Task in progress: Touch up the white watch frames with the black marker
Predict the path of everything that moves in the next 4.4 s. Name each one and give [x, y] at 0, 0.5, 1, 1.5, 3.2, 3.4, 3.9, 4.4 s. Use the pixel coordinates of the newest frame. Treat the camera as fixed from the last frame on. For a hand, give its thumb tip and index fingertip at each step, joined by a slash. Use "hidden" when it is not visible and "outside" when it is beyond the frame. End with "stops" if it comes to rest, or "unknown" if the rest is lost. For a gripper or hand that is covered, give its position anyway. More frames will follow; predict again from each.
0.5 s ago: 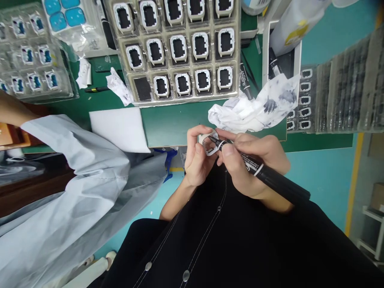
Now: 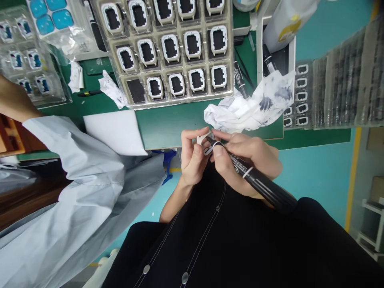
black marker: [252, 176] [252, 172] [253, 158] [256, 164] hidden [262, 151] [260, 160] [258, 169]
white watch frame: [206, 143] [207, 143] [208, 143] [208, 142] [212, 142] [211, 142] [213, 142] [215, 142]
left hand: [197, 142]/[201, 135] [198, 141]/[205, 134] [201, 139]/[209, 132] [194, 134]/[207, 131] [203, 136]/[211, 133] [204, 138]/[211, 132] [206, 137]/[216, 132] [207, 139]/[216, 133]
right hand: [210, 151]/[215, 152] [215, 147]/[220, 154] [220, 142]/[227, 150] [221, 144]/[230, 150] unknown

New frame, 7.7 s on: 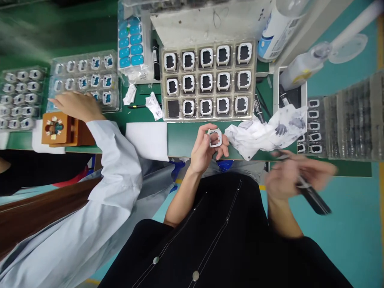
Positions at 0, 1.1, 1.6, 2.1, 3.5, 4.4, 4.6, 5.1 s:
black marker: [304, 185] [250, 153] [250, 156] [253, 152] [352, 93] [330, 74] [336, 73] [342, 78]
left hand: [208, 133]/[214, 130] [213, 138]/[215, 136] [217, 140]/[217, 137] [217, 139]/[217, 138] [213, 138]/[213, 132] [215, 139]/[218, 137] stops
right hand: [294, 169]/[306, 171] [229, 139]/[237, 145] [228, 141]/[236, 146] [230, 139]/[237, 146] [342, 83]/[360, 66] [310, 77]/[328, 54] [312, 75]/[338, 51] [334, 67]/[348, 55]

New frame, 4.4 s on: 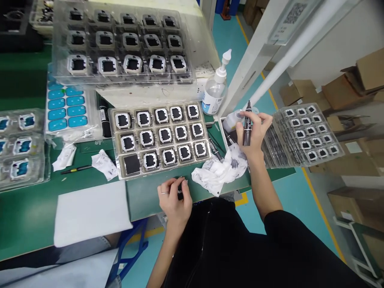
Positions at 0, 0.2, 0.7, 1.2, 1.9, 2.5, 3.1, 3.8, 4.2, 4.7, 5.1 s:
black marker: [248, 124] [250, 124] [254, 126] [254, 122] [257, 119] [255, 119] [254, 119] [255, 119] [260, 124] [268, 133] [269, 124]
right hand: [238, 125]/[243, 113] [238, 124]/[246, 112] [248, 121]/[252, 114] [239, 115]/[250, 114] [238, 116]/[247, 116] [238, 116]/[246, 115] [238, 117]/[245, 115] [238, 116]/[246, 114] [244, 117]/[254, 114] [267, 123]/[261, 121] [268, 107]/[264, 122]

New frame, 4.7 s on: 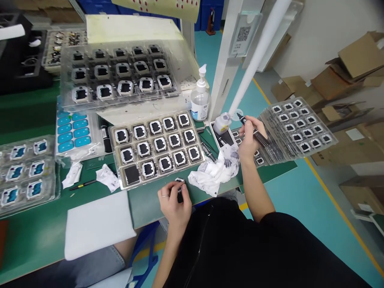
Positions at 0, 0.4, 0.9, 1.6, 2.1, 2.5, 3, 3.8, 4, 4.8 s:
black marker: [253, 130] [252, 121] [249, 112] [250, 112] [256, 125] [239, 142] [237, 151] [225, 175] [224, 189] [232, 182]
white watch frame: [179, 184] [179, 183] [180, 184] [179, 183] [178, 184] [178, 184] [178, 185] [169, 190] [170, 190] [179, 185]
left hand: [182, 186]/[185, 184] [182, 186]/[185, 184] [182, 186]/[185, 184] [182, 186]/[185, 184] [181, 187]/[182, 184] [182, 185]/[178, 180] [182, 186]/[178, 179] [177, 186]/[166, 179] [179, 186]/[169, 177] [187, 181]/[176, 172]
right hand: [249, 120]/[245, 120] [248, 107]/[248, 120] [239, 104]/[247, 113] [239, 102]/[248, 112] [254, 114]/[252, 122] [238, 134]/[236, 138] [230, 146]/[233, 148] [213, 172]/[217, 170] [213, 185]/[217, 180] [223, 176]/[224, 174]

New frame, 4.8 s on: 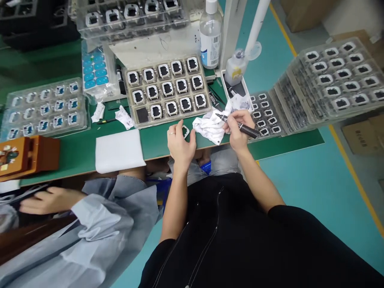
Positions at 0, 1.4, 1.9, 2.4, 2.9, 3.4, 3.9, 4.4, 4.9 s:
black marker: [237, 126] [243, 129] [238, 133] [240, 132] [238, 133] [242, 129] [242, 129] [218, 130] [217, 135]
white watch frame: [184, 131] [183, 129] [183, 129] [183, 129] [183, 129] [182, 132] [181, 131] [190, 128] [193, 129]
left hand: [193, 130]/[183, 121] [210, 139]/[192, 124] [212, 140]/[192, 124] [213, 141]/[193, 124] [211, 137]/[194, 125] [199, 136]/[185, 122] [192, 133]/[185, 131] [200, 124]/[194, 120] [200, 124]/[199, 124]
right hand: [228, 115]/[230, 119] [226, 123]/[237, 134] [221, 128]/[233, 136] [223, 127]/[237, 135] [221, 128]/[235, 135] [227, 122]/[238, 132] [229, 122]/[237, 130] [204, 128]/[206, 122] [200, 131]/[201, 128]

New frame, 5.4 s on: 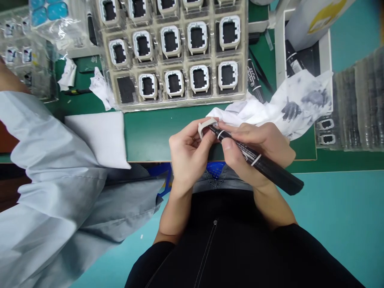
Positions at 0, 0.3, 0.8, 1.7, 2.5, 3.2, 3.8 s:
left hand: [222, 126]/[220, 121] [223, 126]/[221, 122] [218, 127]/[218, 123] [224, 127]/[221, 126] [232, 127]/[222, 127] [219, 129]/[221, 128] [222, 129]/[222, 129]
right hand: [220, 139]/[224, 139] [218, 139]/[224, 137] [222, 137]/[224, 138] [224, 135]/[227, 139] [225, 134]/[230, 138] [222, 135]/[228, 145] [224, 131]/[228, 141]

